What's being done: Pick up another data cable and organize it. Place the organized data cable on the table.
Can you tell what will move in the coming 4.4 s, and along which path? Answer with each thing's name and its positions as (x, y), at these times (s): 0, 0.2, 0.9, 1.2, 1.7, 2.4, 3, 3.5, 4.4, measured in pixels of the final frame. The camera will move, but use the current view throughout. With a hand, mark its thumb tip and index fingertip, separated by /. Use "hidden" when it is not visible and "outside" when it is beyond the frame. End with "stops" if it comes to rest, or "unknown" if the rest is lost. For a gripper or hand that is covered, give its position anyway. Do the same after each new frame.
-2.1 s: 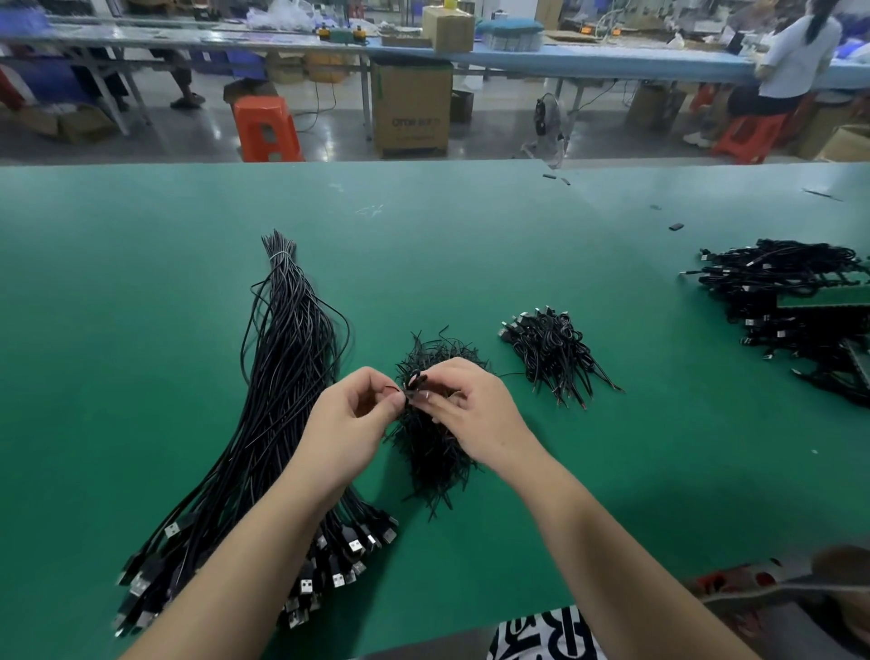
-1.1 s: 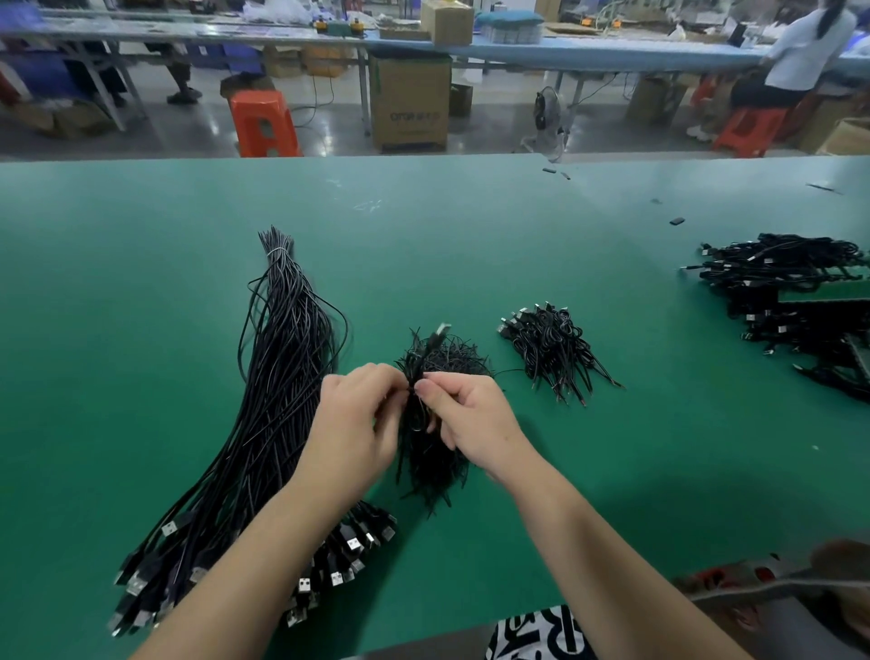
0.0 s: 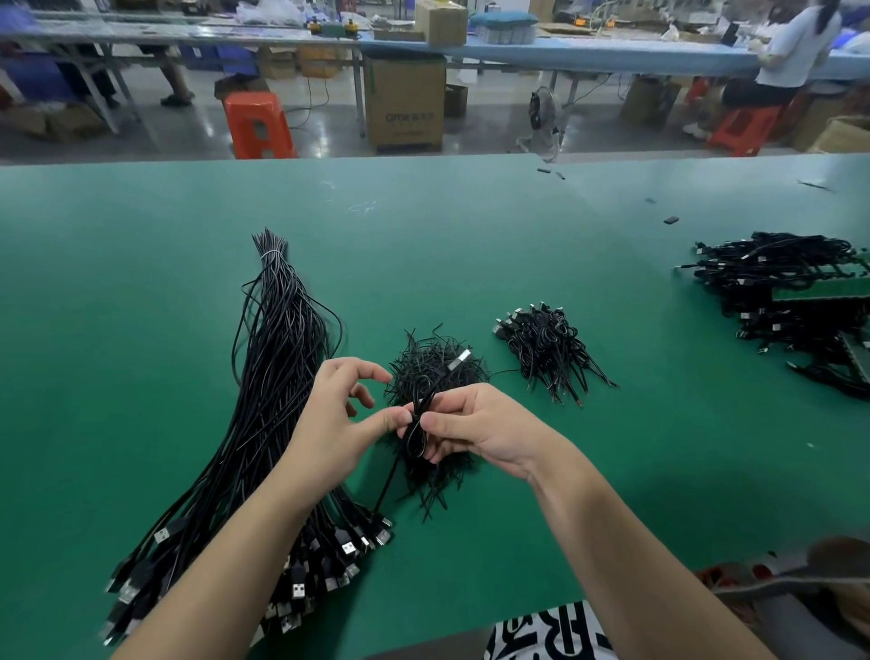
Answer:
black USB data cable: (419, 414) (430, 397) (558, 331) (556, 337) hidden hidden hidden hidden hidden
black USB data cable: hidden hidden hidden hidden hidden (307, 412) (318, 397) (328, 378) (381, 364)
left hand: (409, 415)/(391, 382) (390, 391)/(372, 369) (318, 424)/(309, 405) (318, 423)/(310, 406) (305, 412)/(310, 401) (282, 401)/(297, 389) (276, 400)/(294, 386) (323, 409)/(316, 367) (357, 364)/(364, 368)
right hand: (417, 421)/(404, 424) (426, 409)/(427, 413) (551, 311)/(569, 325) (546, 313)/(571, 326) (415, 322)/(418, 329) (325, 464)/(309, 443) (344, 424)/(338, 420) (364, 371)/(344, 400) (464, 262)/(438, 327)

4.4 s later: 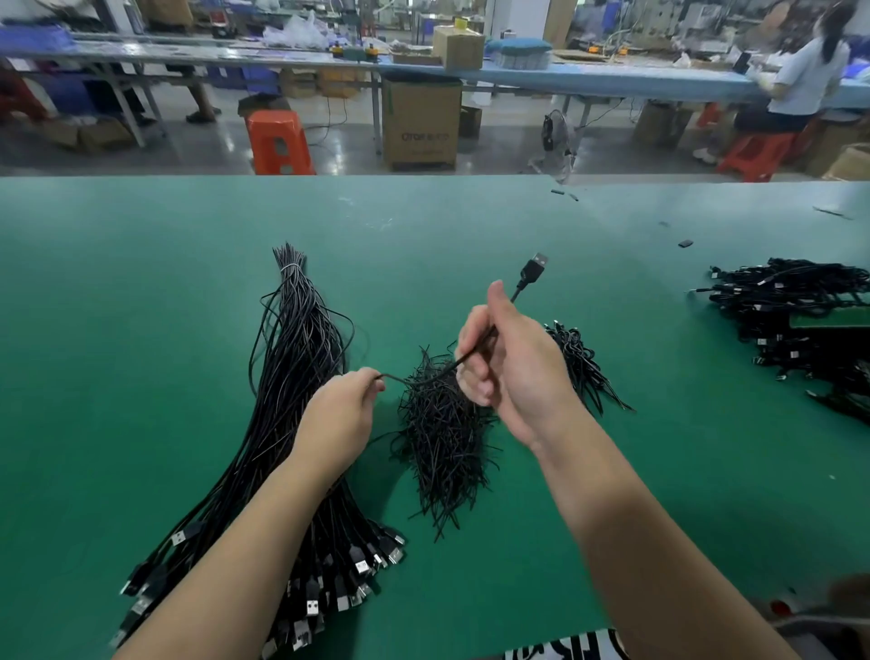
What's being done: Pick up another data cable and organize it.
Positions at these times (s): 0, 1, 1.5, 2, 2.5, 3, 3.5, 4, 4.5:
black USB data cable: (401, 381) (383, 419) (418, 475) (420, 472) (422, 486) (410, 459) (396, 404) (398, 394) (388, 407)
left hand: (375, 380)/(381, 383) (281, 409)/(347, 396) (421, 347)/(460, 366) (397, 335)/(443, 351) (399, 387)/(418, 445) (387, 338)/(407, 343) (366, 310)/(381, 335) (381, 376)/(391, 402) (364, 326)/(390, 339)
right hand: (489, 285)/(462, 347) (465, 324)/(447, 349) (391, 379)/(374, 409) (393, 374)/(377, 409) (415, 385)/(424, 417) (405, 377)/(403, 409) (411, 398)/(426, 427) (412, 397)/(412, 423) (410, 409)/(420, 432)

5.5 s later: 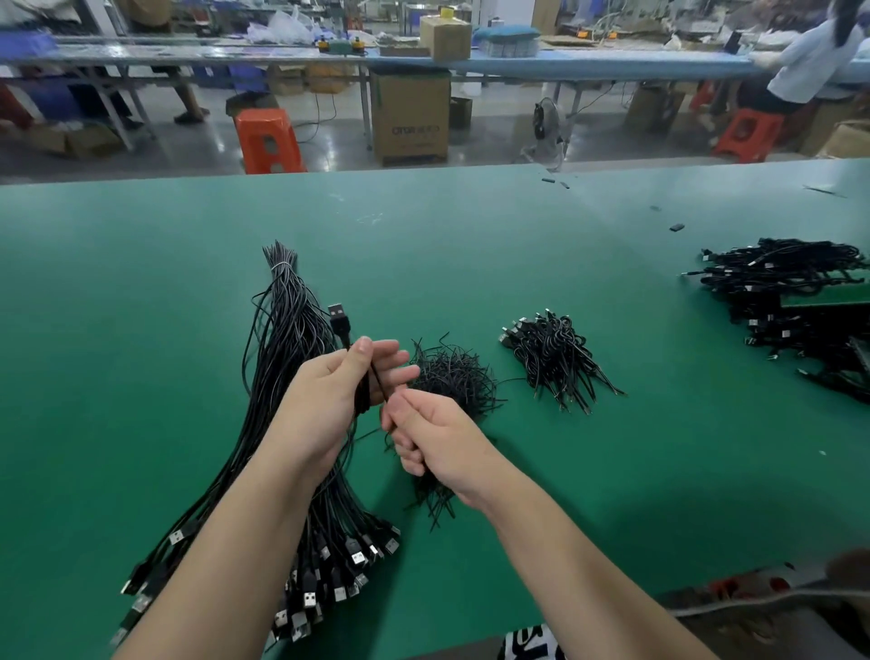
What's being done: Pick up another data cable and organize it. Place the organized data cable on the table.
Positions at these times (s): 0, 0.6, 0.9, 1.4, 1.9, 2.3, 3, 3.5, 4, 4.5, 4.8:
black USB data cable: (367, 386) (373, 393) (379, 407) (396, 395) (392, 394) (403, 385) (437, 369) (440, 376) (444, 378) (444, 376) (416, 388)
black twist tie: (367, 434) (367, 434) (367, 434) (367, 434) (367, 434) (367, 434) (367, 434) (374, 430) (373, 401) (371, 369) (403, 397)
left hand: (364, 342)/(397, 352) (368, 344)/(403, 367) (395, 364)/(419, 398) (385, 371)/(392, 409) (404, 381)/(392, 398) (404, 367)/(396, 385) (391, 365)/(394, 375) (366, 431)/(352, 435) (349, 430)/(343, 430) (348, 386)/(348, 393) (396, 392)/(399, 403)
right hand: (386, 404)/(384, 436) (359, 426)/(361, 375) (361, 436)/(390, 426) (374, 414)/(384, 402) (400, 406)/(389, 399) (391, 393)/(387, 412) (442, 370)/(436, 392) (439, 375)/(427, 393) (445, 380)/(431, 398) (446, 380)/(431, 397) (419, 393)/(408, 414)

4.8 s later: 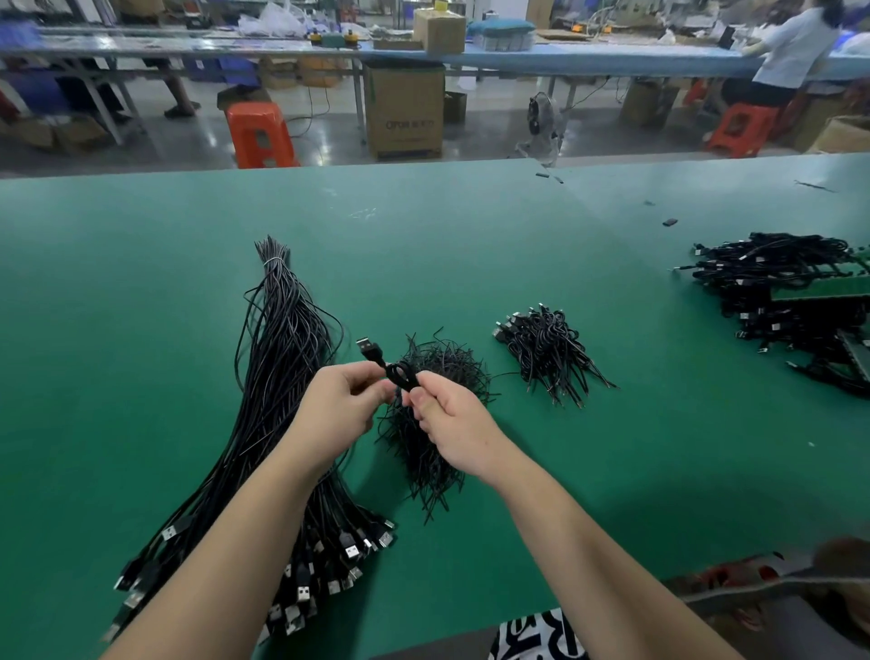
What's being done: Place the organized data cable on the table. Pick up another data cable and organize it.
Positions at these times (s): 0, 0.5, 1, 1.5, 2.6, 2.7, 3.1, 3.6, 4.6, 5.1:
black USB data cable: (409, 382) (407, 386) (415, 382) (414, 413) (399, 398) (399, 397) (405, 393) (411, 392) (417, 393) (415, 402)
left hand: (389, 386)/(392, 397) (383, 376)/(392, 386) (395, 395)/(395, 394) (399, 390)/(406, 398) (391, 383)/(387, 395) (393, 382)/(376, 392) (397, 369)/(396, 388) (401, 384)/(404, 385) (407, 395)/(403, 392) (401, 405)/(400, 397)
right hand: (412, 387)/(401, 408) (408, 391)/(409, 415) (418, 384)/(423, 410) (404, 396)/(411, 417) (398, 399)/(391, 405) (399, 399)/(391, 397) (410, 390)/(402, 384) (416, 389)/(414, 370) (408, 388)/(398, 398) (407, 402)/(394, 408)

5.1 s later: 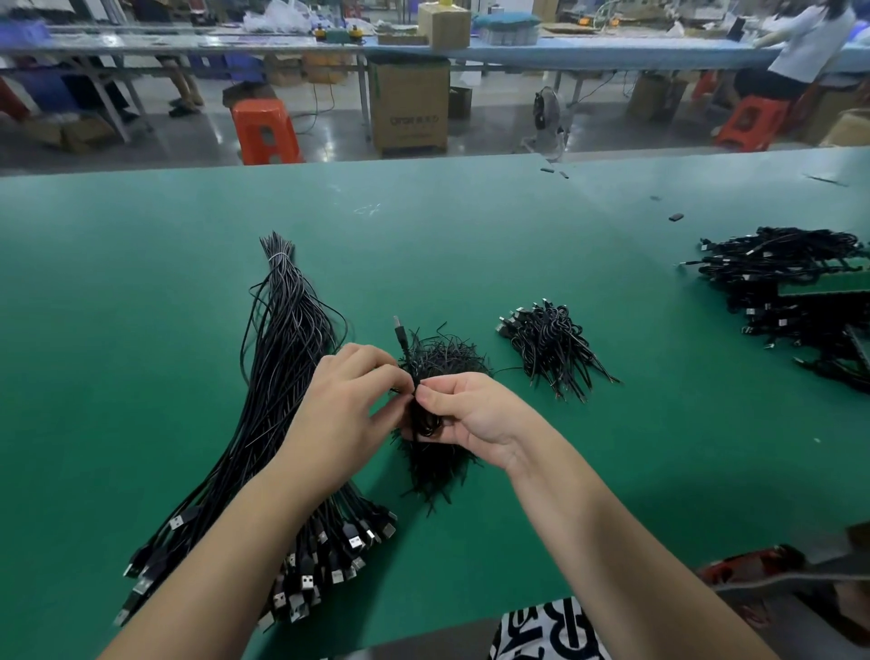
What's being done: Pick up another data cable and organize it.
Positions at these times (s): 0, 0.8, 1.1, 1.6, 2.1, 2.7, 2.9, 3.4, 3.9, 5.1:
black USB data cable: (417, 395) (421, 368) (427, 388) (415, 375) (420, 404) (414, 390) (423, 394) (415, 385) (411, 394) (518, 344)
black twist tie: (412, 391) (400, 368) (417, 383) (394, 372) (408, 393) (409, 383) (412, 383) (404, 386) (408, 391) hidden
left hand: (403, 398)/(403, 390) (401, 373)/(400, 382) (412, 394)/(411, 394) (395, 377)/(395, 388) (397, 396)/(400, 399) (401, 394)/(402, 394) (404, 397)/(409, 397) (398, 388)/(397, 394) (393, 389)/(398, 389) (334, 417)/(320, 393)
right hand: (409, 395)/(397, 400) (418, 362)/(405, 370) (417, 367)/(421, 357) (408, 390)/(399, 370) (412, 379)/(405, 386) (413, 376)/(405, 382) (412, 377)/(411, 376) (408, 387)/(404, 393) (407, 391)/(391, 406) (503, 330)/(523, 340)

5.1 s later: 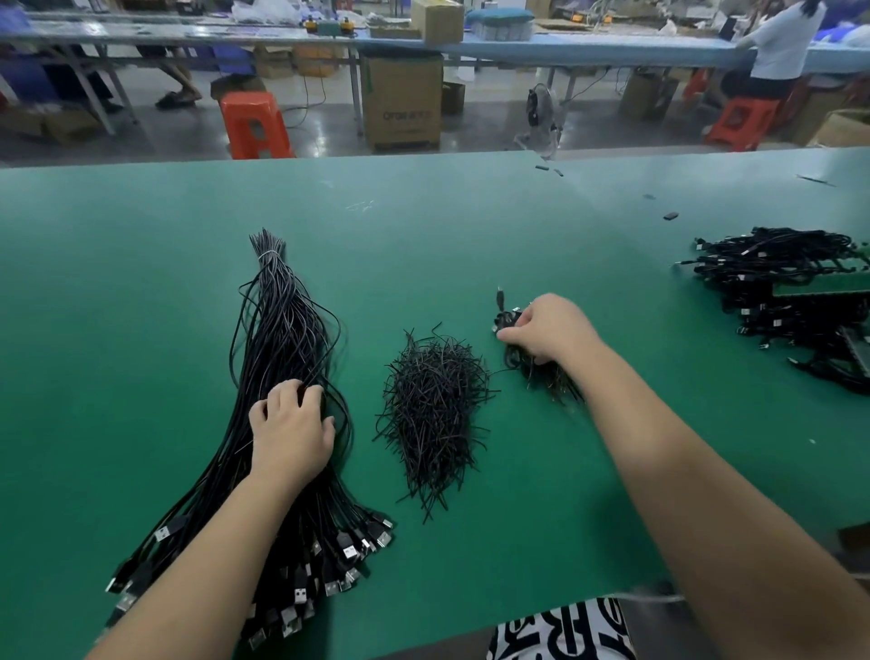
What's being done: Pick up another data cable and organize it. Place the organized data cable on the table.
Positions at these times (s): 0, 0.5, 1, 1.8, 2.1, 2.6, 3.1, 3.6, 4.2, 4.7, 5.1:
black USB data cable: (515, 346) (532, 339) (530, 346) hidden hidden hidden hidden hidden hidden hidden hidden
left hand: (326, 422)/(312, 396) (320, 430)/(310, 412) (319, 427)/(311, 412) (318, 424)/(312, 413) (317, 425)/(313, 414) (317, 424)/(314, 414) (317, 425)/(313, 414) (317, 423)/(314, 412) (282, 396)/(279, 373) (302, 383)/(293, 378) (312, 369)/(306, 355)
right hand: (501, 332)/(521, 342) (510, 332)/(541, 323) (515, 335)/(532, 330) (513, 355)/(507, 347) (528, 357)/(516, 356) (536, 356)/(524, 351) (519, 361)/(508, 363) (501, 355)/(485, 345) (427, 342)/(420, 341) (308, 444)/(311, 427) (287, 434)/(278, 461)

